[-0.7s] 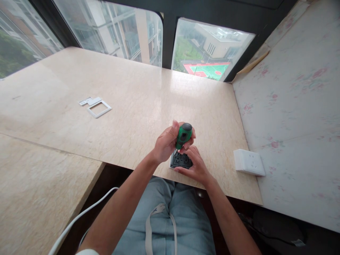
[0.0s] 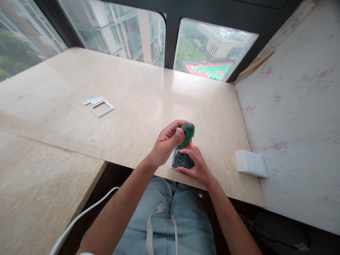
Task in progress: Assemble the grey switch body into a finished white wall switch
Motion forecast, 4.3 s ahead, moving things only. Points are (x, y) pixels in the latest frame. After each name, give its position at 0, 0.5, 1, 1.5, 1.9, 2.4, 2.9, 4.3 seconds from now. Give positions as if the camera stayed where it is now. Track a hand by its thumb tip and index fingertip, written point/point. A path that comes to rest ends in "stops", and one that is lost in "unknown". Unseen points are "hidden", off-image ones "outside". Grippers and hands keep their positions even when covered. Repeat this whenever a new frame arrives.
green-handled screwdriver: (185, 137) (181, 135) (172, 141) (160, 149) (164, 148) (169, 150) (171, 148) (168, 132)
grey switch body in white box: (182, 159) (183, 160) (182, 159) (182, 158) (182, 158) (182, 159) (181, 158) (187, 149)
left hand: (183, 127)/(192, 132) (183, 136)/(185, 131) (168, 118)/(182, 133) (170, 151)/(167, 151) (169, 153)/(166, 152) (174, 153)/(170, 156) (174, 154)/(172, 155) (168, 134)/(170, 124)
right hand: (176, 168)/(179, 152) (176, 168)/(179, 153) (176, 168)/(179, 152) (176, 169)/(179, 148) (176, 169)/(182, 143) (176, 168)/(180, 144) (175, 168)/(180, 144) (183, 155)/(197, 138)

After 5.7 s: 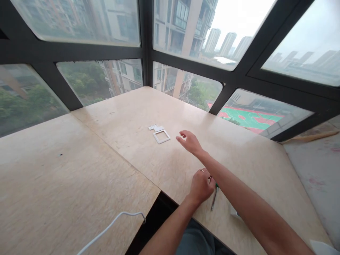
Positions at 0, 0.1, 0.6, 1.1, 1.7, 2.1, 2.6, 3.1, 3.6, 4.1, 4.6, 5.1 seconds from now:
grey switch body in white box: (234, 212) (234, 212) (234, 212) (234, 212) (234, 212) (245, 206) (250, 210) (281, 228) (284, 232) (278, 228) (263, 223) (258, 223)
white rocker plate: (159, 128) (159, 128) (157, 131) (168, 128) (248, 185) (262, 213) (271, 211) (293, 237) (295, 241) (292, 238) (279, 230) (272, 226)
right hand: (177, 137)/(178, 135) (166, 134)/(171, 131) (154, 130)/(161, 127) (165, 133)/(168, 127) (246, 194)/(245, 177) (262, 223)/(258, 202) (277, 225)/(275, 203) outside/(290, 222) outside/(291, 228) outside/(292, 230) (286, 249)/(279, 226) (279, 252)/(272, 227)

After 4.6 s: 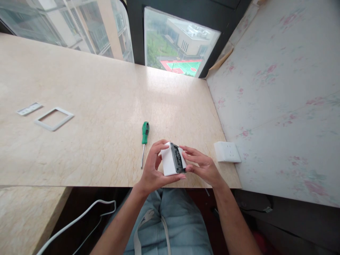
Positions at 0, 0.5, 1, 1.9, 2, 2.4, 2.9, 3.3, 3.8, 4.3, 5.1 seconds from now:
white rocker plate: (182, 158) (182, 156) (175, 157) stops
white rocker plate: (30, 109) (30, 109) (30, 109) (30, 109) (30, 109) (30, 109) (30, 109) (30, 109) (30, 109) (28, 112) (25, 100)
left hand: (185, 180)/(169, 146) (185, 176)/(171, 148) (174, 175)/(161, 144) (170, 173)/(163, 145) (170, 173)/(164, 146) (170, 172)/(164, 146) (170, 171)/(163, 143) (148, 163)/(144, 145) (22, 105)/(15, 104) (22, 112)/(13, 109) (16, 95)/outside
right hand: (185, 169)/(183, 154) (185, 172)/(182, 156) (177, 177)/(175, 158) (180, 172)/(172, 158) (180, 172)/(172, 157) (180, 172)/(172, 157) (178, 172)/(172, 156) (172, 169)/(183, 143) (170, 166)/(182, 139) unknown

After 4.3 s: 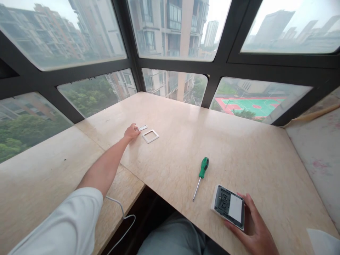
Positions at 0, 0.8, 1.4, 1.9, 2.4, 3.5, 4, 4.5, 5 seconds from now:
grey switch body in white box: (228, 204) (228, 205) (227, 203) (228, 202) (230, 203) (243, 209) (241, 209) (241, 209) (246, 211)
white rocker plate: (234, 205) (234, 206) (234, 204) (234, 204) (235, 205) (245, 210) (241, 210) (241, 209) (245, 209)
white rocker plate: (142, 128) (149, 125) (196, 144) (213, 178) (216, 188) (228, 197) (225, 195) (230, 197) (232, 199)
left hand: (141, 128)/(138, 125) (147, 122)/(142, 117) (196, 138)/(198, 138) (213, 172)/(218, 164) (223, 190)/(217, 175) (230, 204)/(230, 191) (226, 199)/(221, 186) (231, 202)/(232, 193) (232, 212)/(238, 193)

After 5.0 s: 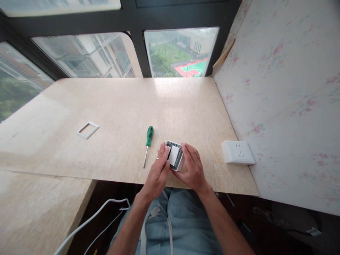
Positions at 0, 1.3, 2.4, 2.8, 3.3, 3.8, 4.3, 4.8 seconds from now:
grey switch body in white box: (175, 156) (174, 158) (170, 163) (171, 160) (170, 161) (170, 162) (168, 166) (168, 166)
white rocker plate: (174, 155) (172, 156) (172, 161) (173, 157) (173, 159) (172, 160) (172, 165) (173, 165)
white rocker plate: (167, 152) (167, 155) (164, 161) (165, 158) (164, 160) (164, 161) (163, 165) (163, 165)
left hand: (168, 162)/(170, 146) (165, 162)/(168, 147) (164, 162)/(165, 150) (167, 161)/(167, 148) (167, 175)/(167, 152) (164, 163)/(166, 151) (164, 170)/(163, 148) (165, 170)/(164, 153)
right hand: (170, 166)/(182, 145) (168, 171)/(183, 143) (172, 181)/(183, 149) (173, 176)/(183, 146) (173, 178)/(182, 146) (172, 179)/(181, 147) stops

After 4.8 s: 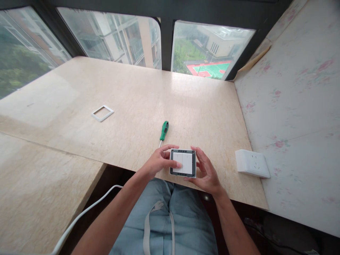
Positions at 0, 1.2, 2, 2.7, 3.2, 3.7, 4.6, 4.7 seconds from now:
grey switch body in white box: (183, 163) (182, 159) (180, 155) (179, 155) (179, 150) (176, 150) (179, 155) (185, 150)
white rocker plate: (188, 163) (187, 158) (184, 154) (183, 153) hidden hidden hidden hidden
white rocker plate: (178, 161) (178, 157) (177, 152) (177, 153) hidden hidden hidden hidden
white square switch frame: (103, 113) (103, 113) (103, 113) (103, 113) (103, 113) (102, 118) (130, 133) (145, 137)
left hand: (182, 166)/(180, 149) (183, 165)/(176, 144) (177, 165)/(174, 143) (175, 167)/(174, 146) (174, 163)/(174, 151) (174, 162)/(175, 147) (173, 164)/(174, 150) (174, 163)/(175, 150)
right hand: (185, 178)/(197, 149) (184, 173)/(195, 146) (181, 166)/(191, 143) (171, 149)/(174, 133) (101, 123)/(111, 113) (103, 126)/(107, 112) (141, 144)/(133, 112) (155, 150)/(151, 119)

